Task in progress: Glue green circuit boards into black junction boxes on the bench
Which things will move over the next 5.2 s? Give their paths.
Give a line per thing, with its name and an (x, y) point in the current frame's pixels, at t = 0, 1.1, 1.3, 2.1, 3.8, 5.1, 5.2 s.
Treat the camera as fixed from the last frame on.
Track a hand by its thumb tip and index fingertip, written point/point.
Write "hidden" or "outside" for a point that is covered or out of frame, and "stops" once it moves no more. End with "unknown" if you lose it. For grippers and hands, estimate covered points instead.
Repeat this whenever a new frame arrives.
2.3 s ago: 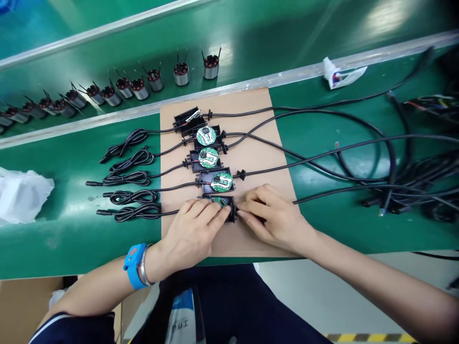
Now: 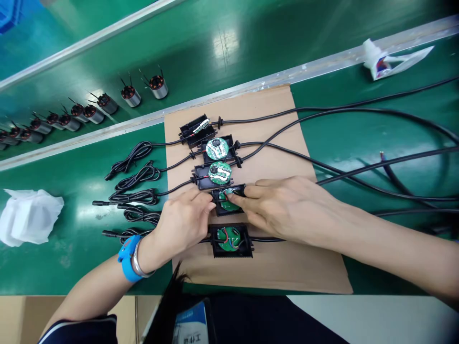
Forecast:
black junction box with circuit board and cables: (228, 200) (231, 203) (235, 203) (236, 201) (229, 217) stops
left hand: (210, 202)/(210, 206) (218, 219)/(225, 208) (224, 217)/(233, 211) (229, 219)/(244, 205) (190, 181)/(190, 183) (190, 182)/(193, 186) (189, 181)/(193, 185)

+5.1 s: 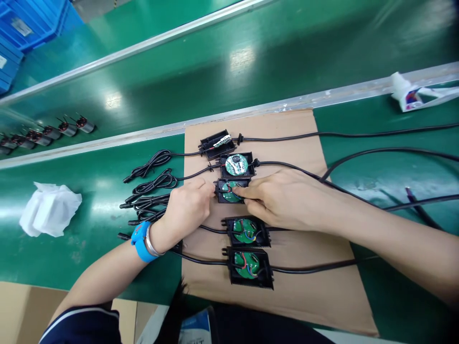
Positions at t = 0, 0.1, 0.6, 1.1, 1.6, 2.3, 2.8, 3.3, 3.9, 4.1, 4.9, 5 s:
black junction box with circuit board and cables: (233, 191) (234, 191) (234, 190) (237, 194) (236, 193) (237, 192) (233, 206) stops
left hand: (207, 191)/(209, 196) (207, 191)/(210, 195) (208, 198)/(211, 203) (228, 205)/(231, 202) (231, 207)/(240, 200) (227, 213)/(241, 196) (202, 170)/(202, 168) (210, 161)/(209, 165) (216, 162)/(216, 163) (213, 169)/(214, 167) (206, 168)/(206, 172) (206, 170)/(209, 168)
right hand: (247, 197)/(240, 196) (247, 197)/(240, 195) (246, 199)/(238, 195) (264, 200)/(258, 201) (261, 195)/(260, 203) (259, 194)/(249, 195) (266, 162)/(260, 158) (274, 175)/(256, 171) (245, 177)/(244, 179) (242, 177)/(241, 176) (244, 182)/(231, 173) (244, 183)/(230, 174)

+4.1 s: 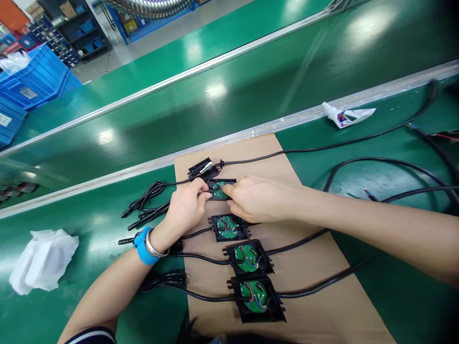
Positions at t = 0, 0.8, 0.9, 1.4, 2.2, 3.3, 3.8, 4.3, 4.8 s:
black junction box with circuit board and cables: (222, 190) (222, 193) (221, 193) (222, 197) (223, 193) (221, 204) stops
black junction box with circuit board and cables: (204, 170) (204, 170) (204, 170) (204, 170) (204, 170) (202, 171) (202, 173) (199, 170) (206, 184)
left hand: (206, 194)/(207, 192) (200, 195)/(201, 198) (200, 196)/(203, 193) (207, 205)/(212, 191) (216, 207)/(228, 196) (190, 187)/(190, 178) (185, 181)/(186, 184) (189, 184)/(190, 184) (189, 193)/(191, 195)
right hand: (233, 199)/(233, 197) (236, 203)/(223, 196) (236, 204)/(223, 196) (245, 203)/(230, 193) (239, 190)/(241, 195) (225, 166)/(219, 158) (217, 162)/(209, 166) (214, 172)/(203, 175) (219, 187)/(209, 189)

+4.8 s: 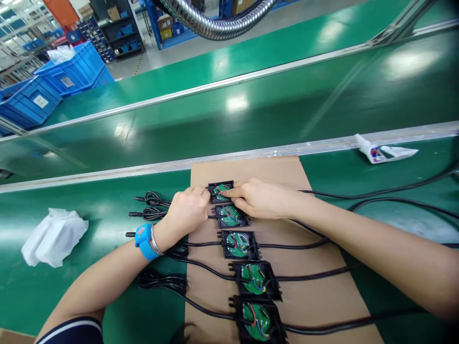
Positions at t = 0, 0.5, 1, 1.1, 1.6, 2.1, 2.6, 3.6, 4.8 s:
black junction box with circuit board and cables: (258, 321) (258, 321) (258, 321) (258, 321) (258, 321) (258, 321) (258, 321) (250, 265) (199, 120)
black junction box with circuit board and cables: (256, 279) (256, 279) (256, 279) (256, 279) (256, 279) (256, 279) (256, 279) (229, 201) (188, 123)
black junction box with circuit board and cables: (239, 245) (239, 245) (239, 245) (239, 245) (239, 245) (239, 245) (239, 245) (241, 218) (182, 125)
black junction box with circuit board and cables: (232, 216) (232, 216) (232, 216) (232, 216) (232, 216) (232, 216) (232, 216) (227, 211) (187, 114)
black junction box with circuit board and cables: (222, 192) (223, 189) (228, 190) (229, 190) (228, 190) (230, 190) (234, 188) (223, 194) (174, 112)
left hand: (202, 198)/(203, 200) (202, 196)/(201, 199) (222, 198)/(219, 200) (220, 198)/(222, 199) (220, 199)/(226, 196) (220, 199)/(232, 189) (223, 198)/(228, 193) (178, 236)/(180, 216) (151, 138)/(143, 116)
right hand: (235, 197)/(222, 198) (235, 198)/(226, 198) (251, 199)/(239, 191) (252, 199)/(248, 198) (246, 189)/(246, 197) (243, 189)/(244, 194) (243, 186)/(240, 192) (281, 227)/(262, 204) unknown

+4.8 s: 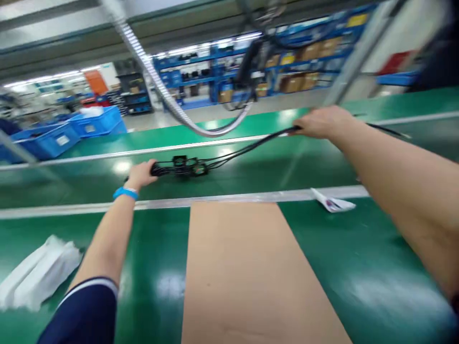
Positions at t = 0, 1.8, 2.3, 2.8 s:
white plastic wrapper: (37, 273) (84, 236) (69, 238) (38, 216)
left hand: (159, 179)/(155, 162) (74, 243)/(76, 240) (38, 246)/(45, 239) outside/(8, 212)

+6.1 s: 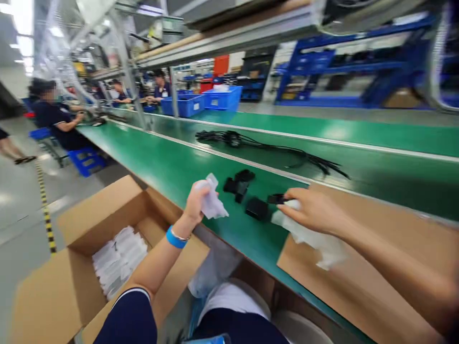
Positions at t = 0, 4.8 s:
black plastic box cover: (278, 199) (322, 213)
left hand: (215, 188)/(212, 184) (235, 276)/(233, 269)
right hand: (285, 207)/(288, 207) (254, 307)/(256, 313)

